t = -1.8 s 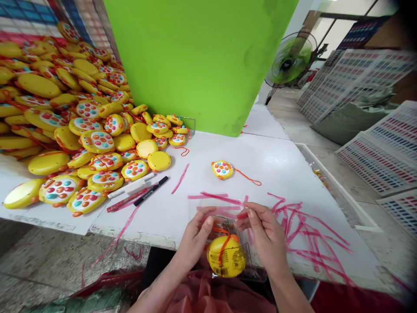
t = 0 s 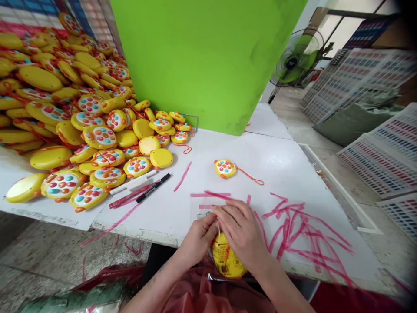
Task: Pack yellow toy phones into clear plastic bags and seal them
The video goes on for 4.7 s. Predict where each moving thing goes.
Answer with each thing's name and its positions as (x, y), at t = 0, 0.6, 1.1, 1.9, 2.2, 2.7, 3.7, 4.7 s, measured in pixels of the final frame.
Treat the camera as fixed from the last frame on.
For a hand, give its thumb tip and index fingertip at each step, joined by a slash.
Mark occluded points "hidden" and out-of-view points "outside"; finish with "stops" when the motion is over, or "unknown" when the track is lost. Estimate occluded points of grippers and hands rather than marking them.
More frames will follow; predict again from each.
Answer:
right hand: (221, 220)/(213, 206) (221, 222)/(212, 208) (221, 221)/(212, 209) (224, 219)/(214, 215) (225, 218)/(217, 221) (249, 203)/(244, 202) (243, 204)/(238, 205) (245, 217)/(240, 208)

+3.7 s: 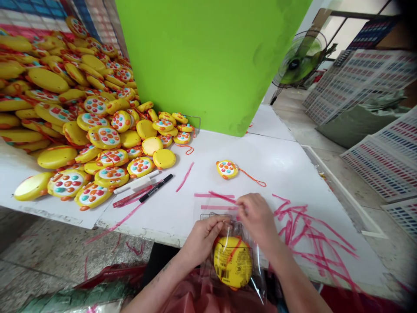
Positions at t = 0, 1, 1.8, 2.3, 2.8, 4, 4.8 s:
yellow toy phone with orange strap: (233, 262) (234, 253) (239, 250) (235, 254) (229, 252) (302, 162) hidden
clear plastic bag with printed label: (235, 253) (235, 247) (237, 247) (235, 248) (230, 247) (312, 162) hidden
left hand: (224, 223)/(231, 223) (226, 223)/(225, 221) (220, 227)/(229, 231) (225, 224)/(227, 232) (218, 218)/(220, 216) (221, 217)/(222, 212) (225, 226)/(232, 224)
right hand: (245, 205)/(240, 206) (247, 218)/(242, 209) (264, 222)/(261, 223) (256, 220)/(248, 218) (259, 226)/(247, 224) (347, 185)/(339, 176) (232, 221)/(226, 212)

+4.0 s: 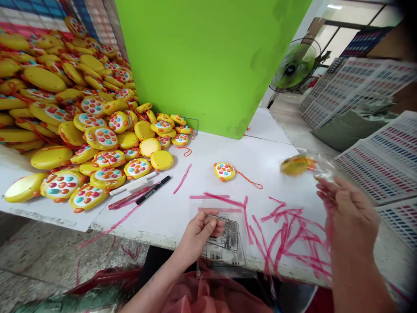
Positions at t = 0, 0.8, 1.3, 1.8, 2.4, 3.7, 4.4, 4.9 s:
yellow toy phone with orange strap: (225, 171) (225, 171) (225, 171) (224, 178) (252, 207) (235, 225) (236, 212) (240, 209)
clear plastic bag with printed label: (220, 233) (220, 236) (219, 235) (219, 236) (216, 251) stops
left hand: (217, 220)/(218, 215) (222, 229)/(228, 227) (220, 218)/(218, 217) (221, 218)/(222, 209) (222, 220)/(218, 216) (218, 224)/(222, 220) (224, 226)/(223, 224) (224, 228)/(223, 228)
right hand: (339, 188)/(332, 180) (228, 224)/(223, 214) (230, 217)/(227, 214) (220, 186)/(217, 172) (251, 210)/(254, 195) (241, 231)/(237, 208) (241, 213)/(242, 199) (245, 210)/(247, 198)

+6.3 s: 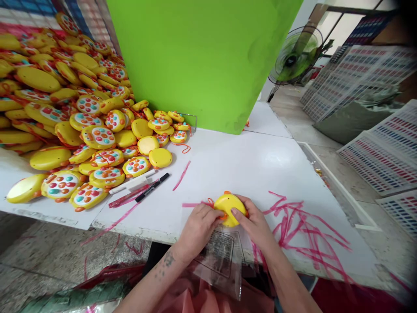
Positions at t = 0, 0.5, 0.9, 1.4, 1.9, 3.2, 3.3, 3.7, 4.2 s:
yellow toy phone with orange strap: (229, 210) (221, 221) (222, 220) (221, 220) (222, 222) (223, 227) (223, 227) (223, 227) (222, 236)
left hand: (222, 220)/(224, 216) (219, 216)/(221, 216) (218, 216)/(221, 218) (217, 216)/(222, 216) (216, 219)/(220, 222) (219, 218)/(224, 220) (218, 217)/(222, 219) stops
right hand: (234, 209)/(232, 196) (227, 213)/(218, 201) (242, 212)/(234, 204) (235, 213)/(225, 207) (235, 211)/(226, 210) (237, 212)/(229, 209) (237, 212)/(229, 209) (238, 212)/(229, 209) (239, 209)/(235, 202)

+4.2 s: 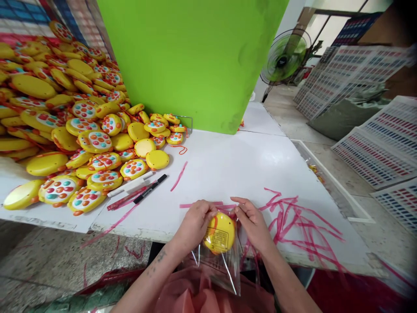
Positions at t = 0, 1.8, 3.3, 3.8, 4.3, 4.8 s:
clear plastic bag with printed label: (217, 249) (220, 226) (226, 229) (226, 227) stops
left hand: (213, 212)/(216, 216) (207, 201)/(208, 197) (208, 206)/(215, 204) (212, 210)/(216, 207) stops

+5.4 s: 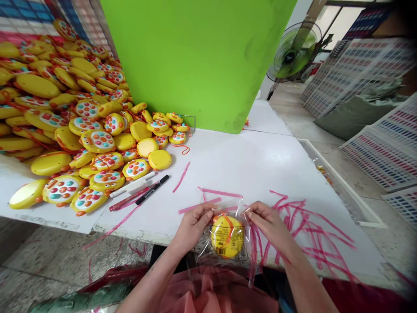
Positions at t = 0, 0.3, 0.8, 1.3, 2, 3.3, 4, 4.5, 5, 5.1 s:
yellow toy phone with orange strap: (227, 236) (227, 237) (226, 238) (242, 232) (242, 220) (232, 230) (232, 233) (380, 145) hidden hidden
clear plastic bag with printed label: (226, 234) (226, 235) (226, 236) (241, 230) (243, 222) (232, 229) (232, 232) (377, 143) hidden hidden
clear plastic bag with printed label: hidden hidden hidden hidden hidden hidden hidden (217, 223) (225, 228) (221, 224)
left hand: (215, 213)/(218, 208) (213, 211)/(217, 207) (214, 212)/(217, 207) (211, 209)/(214, 206) (214, 215)/(221, 213) (216, 210)/(219, 206) (215, 213)/(218, 208) (214, 212)/(217, 204) (221, 226)/(225, 224) (220, 226)/(225, 228)
right hand: (247, 212)/(248, 216) (245, 214)/(246, 218) (246, 215)/(246, 218) (266, 211)/(266, 213) (268, 207)/(268, 207) (250, 210)/(246, 208) (253, 211)/(252, 220) (271, 202)/(267, 193) (241, 213)/(233, 201) (231, 233)/(217, 220)

